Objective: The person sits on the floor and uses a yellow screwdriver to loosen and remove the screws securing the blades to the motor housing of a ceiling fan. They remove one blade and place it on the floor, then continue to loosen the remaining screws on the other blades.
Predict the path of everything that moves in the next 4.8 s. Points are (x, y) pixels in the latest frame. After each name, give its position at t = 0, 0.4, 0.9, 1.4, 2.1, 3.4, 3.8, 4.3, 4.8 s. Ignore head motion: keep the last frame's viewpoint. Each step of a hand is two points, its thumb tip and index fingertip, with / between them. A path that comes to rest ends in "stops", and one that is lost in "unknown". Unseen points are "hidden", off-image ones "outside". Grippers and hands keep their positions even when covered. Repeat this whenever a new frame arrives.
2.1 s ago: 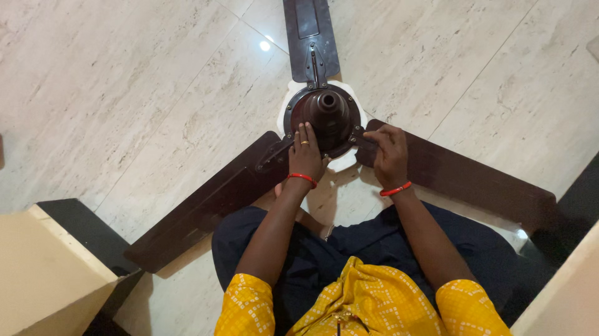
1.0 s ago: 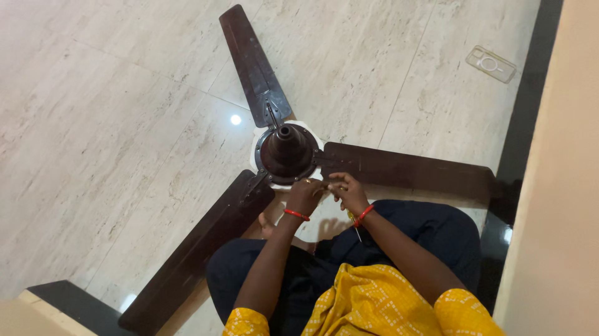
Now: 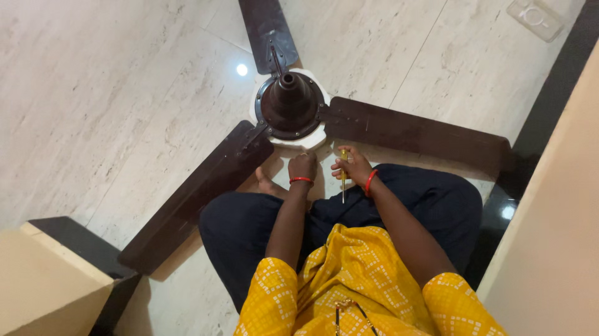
yellow screwdriver: (343, 172) (345, 169) (347, 164) (346, 163) (346, 150) (333, 100) (329, 97) (329, 99) (336, 93)
left hand: (311, 159)/(311, 159) (315, 158)/(315, 156) (323, 159)/(316, 148) (286, 131)/(277, 130) (297, 150)/(272, 118) (300, 148)/(275, 119) (299, 147)/(276, 118) stops
right hand: (338, 160)/(339, 149) (338, 158)/(339, 146) (340, 153)/(341, 143) (344, 143)/(344, 142) (350, 143)/(358, 130) (332, 98)/(339, 86) (328, 86)/(332, 75) (336, 95)/(329, 91) (336, 89)/(344, 77)

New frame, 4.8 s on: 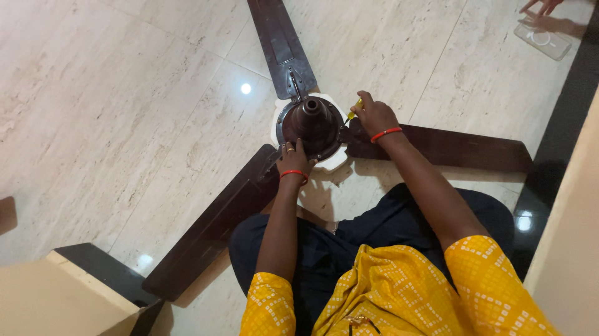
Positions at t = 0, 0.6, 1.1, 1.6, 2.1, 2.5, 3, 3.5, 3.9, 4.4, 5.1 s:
yellow screwdriver: (355, 110) (345, 117) (354, 115) (353, 121) (351, 123) (350, 120) (349, 117) (347, 113) (348, 118) stops
right hand: (355, 106)/(361, 94) (341, 109)/(350, 107) (353, 111)/(364, 100) (353, 111)/(367, 118) (349, 118)/(362, 119) (349, 119)/(354, 117) (338, 117)/(345, 110) (341, 111)/(352, 102) (347, 117)/(349, 105) (354, 124)/(360, 111) (355, 118)/(354, 108)

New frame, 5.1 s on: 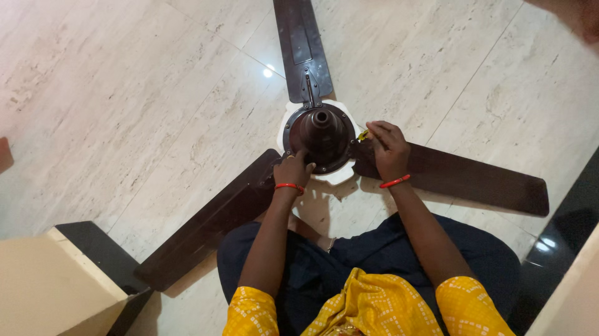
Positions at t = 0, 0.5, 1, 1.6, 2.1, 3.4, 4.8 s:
left hand: (314, 165)/(305, 152) (314, 165)/(303, 152) (313, 164)/(303, 153) (324, 160)/(313, 127) stops

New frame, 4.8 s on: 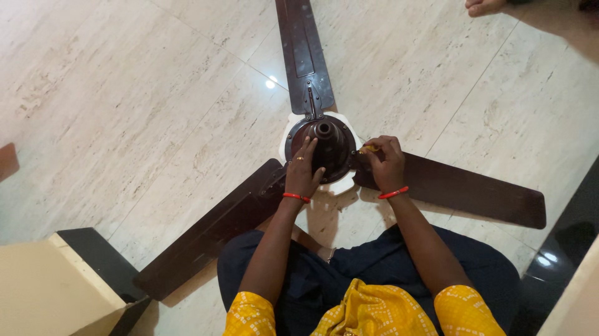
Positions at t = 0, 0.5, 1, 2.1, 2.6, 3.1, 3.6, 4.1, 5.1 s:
yellow screwdriver: (366, 149) (366, 151) (364, 150) (364, 146) (369, 147) (365, 147) (363, 146) (364, 148) (386, 175)

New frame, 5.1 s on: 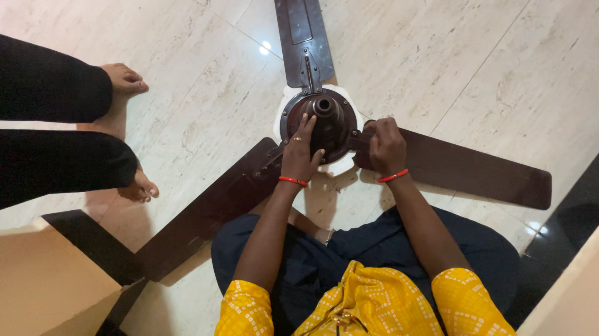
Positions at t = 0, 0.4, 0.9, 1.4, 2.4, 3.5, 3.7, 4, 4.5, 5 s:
yellow screwdriver: (388, 156) (395, 166) hidden hidden (422, 171) hidden hidden hidden hidden hidden
small metal screw: (355, 133) (351, 133) (352, 154) hidden hidden hidden hidden hidden hidden hidden
left hand: (323, 153)/(312, 116) (324, 153)/(312, 116) (324, 155)/(314, 118) (327, 157)/(321, 132) (328, 173)/(325, 159) (330, 179)/(327, 168) (332, 183)/(329, 172) (344, 182)/(346, 176) (346, 175)/(345, 171) (345, 176)/(345, 173)
right hand: (375, 132)/(369, 127) (352, 133)/(359, 132) (353, 155)/(355, 147) (370, 174)/(367, 169) (415, 170)/(411, 163) (355, 177)/(355, 174) (351, 179)/(353, 175) (350, 178)/(351, 177) stops

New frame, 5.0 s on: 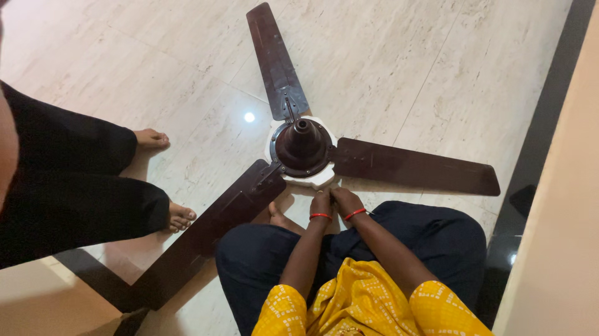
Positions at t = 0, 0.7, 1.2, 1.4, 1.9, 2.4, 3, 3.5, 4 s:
yellow screwdriver: hidden hidden hidden hidden hidden (471, 178) (463, 184) (461, 184) (458, 190)
dark brown fan blade: (416, 168) (416, 168) (416, 168) (412, 164) (430, 92) (427, 137) (436, 135) (436, 141) (435, 143)
left hand: (331, 196)/(330, 193) (309, 186)/(304, 177) (322, 188)/(318, 180) (322, 189)/(319, 181) (379, 224)/(371, 230) (356, 217)/(356, 214) stops
right hand: (334, 199)/(333, 197) (355, 186)/(356, 180) (362, 178)/(365, 175) (371, 174)/(371, 177) (426, 121)/(428, 114) (433, 155)/(437, 151) (434, 151)/(441, 147) (427, 178)/(436, 155) (418, 184)/(429, 161)

